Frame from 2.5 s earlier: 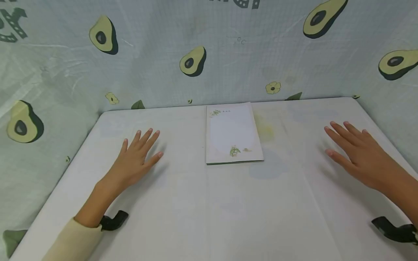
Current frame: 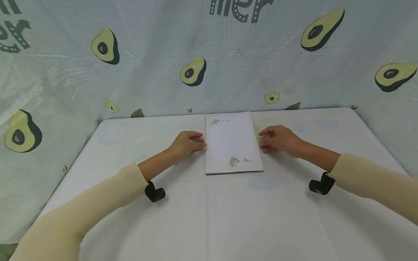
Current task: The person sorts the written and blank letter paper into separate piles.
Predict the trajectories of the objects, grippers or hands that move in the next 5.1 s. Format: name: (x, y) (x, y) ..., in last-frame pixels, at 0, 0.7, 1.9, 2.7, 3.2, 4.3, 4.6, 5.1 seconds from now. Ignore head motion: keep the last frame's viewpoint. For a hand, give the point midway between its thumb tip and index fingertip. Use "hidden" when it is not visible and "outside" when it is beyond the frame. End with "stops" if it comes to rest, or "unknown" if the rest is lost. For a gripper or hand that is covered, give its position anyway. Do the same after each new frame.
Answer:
pale pink letter paper with writing: (233, 142) (232, 141) (236, 140) (241, 137) (249, 133) (271, 125) (277, 126) (286, 126)
left hand: (202, 140) (204, 138) (209, 137) (212, 135) (219, 131) (240, 125) (246, 125) (255, 125)
right hand: (257, 139) (253, 138) (256, 134) (263, 133) (272, 130) (295, 120) (301, 120) (310, 120)

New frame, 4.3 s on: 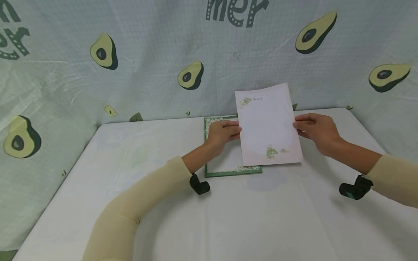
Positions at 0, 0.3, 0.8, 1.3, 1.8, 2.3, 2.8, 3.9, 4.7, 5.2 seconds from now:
pale pink letter paper with writing: (268, 127) (274, 127) (283, 127) (290, 134) (294, 138) (300, 139) (295, 139) stops
left hand: (238, 127) (244, 127) (252, 127) (260, 130) (266, 133) (270, 138) (247, 130) (198, 141) (201, 141) (203, 141)
right hand: (292, 121) (298, 121) (307, 121) (312, 127) (313, 132) (321, 132) (322, 135) (255, 140) (250, 137) (249, 137)

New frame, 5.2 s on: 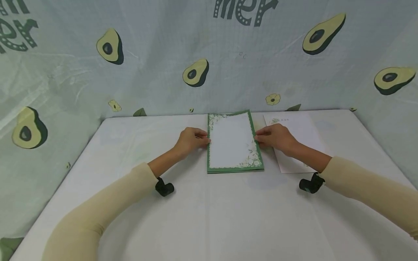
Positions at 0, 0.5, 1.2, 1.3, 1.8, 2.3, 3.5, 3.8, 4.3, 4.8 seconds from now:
green-bordered blank letter paper: (233, 141) (232, 140) (232, 135) (232, 134) (229, 130) (225, 128) (210, 124) (205, 125) (198, 126) (193, 127)
left hand: (206, 138) (207, 136) (206, 134) (205, 134) (202, 128) (198, 126) (183, 124) (176, 125) (169, 127) (164, 127)
right hand: (252, 137) (250, 133) (253, 131) (253, 131) (250, 127) (246, 126) (232, 124) (226, 124) (221, 125) (215, 126)

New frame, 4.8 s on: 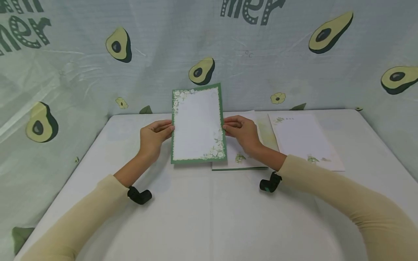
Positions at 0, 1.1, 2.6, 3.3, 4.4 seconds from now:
green-bordered blank letter paper: (199, 125) (182, 128) (182, 140) stops
left hand: (170, 124) (155, 127) (157, 135) stops
right hand: (221, 124) (204, 127) (203, 136) (203, 136) (212, 130)

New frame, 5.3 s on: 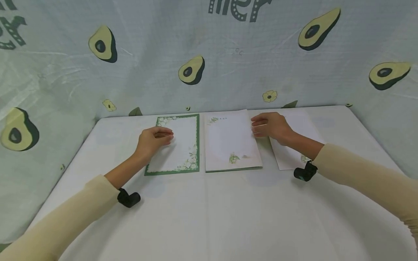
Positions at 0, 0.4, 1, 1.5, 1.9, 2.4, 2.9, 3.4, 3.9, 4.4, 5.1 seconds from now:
pale pink letter paper with writing: (231, 139) (231, 139) (231, 139) (231, 139) (232, 139) (233, 138) (234, 138) (235, 137) (233, 133) (233, 131) (239, 129)
left hand: (170, 134) (179, 130) (197, 133) (202, 134) (204, 133) (205, 132) (208, 131) (208, 131) (205, 128) (205, 128) (210, 124)
right hand: (250, 126) (253, 127) (250, 132) (250, 133) (251, 133) (252, 130) (252, 127) (253, 126) (253, 124) (254, 123) (260, 121)

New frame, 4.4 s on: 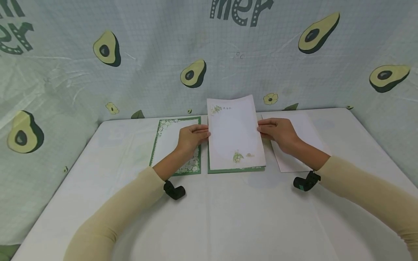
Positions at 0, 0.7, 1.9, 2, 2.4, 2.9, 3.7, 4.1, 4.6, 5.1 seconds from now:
pale pink letter paper with writing: (234, 133) (240, 131) (247, 127) (248, 127) (252, 127) (256, 127) (262, 124) (268, 126) (278, 126) (286, 125)
left hand: (207, 130) (212, 127) (217, 124) (218, 123) (222, 124) (226, 123) (231, 123) (237, 122) (247, 122) (254, 122)
right hand: (256, 126) (261, 123) (269, 119) (270, 119) (274, 119) (280, 120) (285, 117) (290, 118) (300, 117) (308, 117)

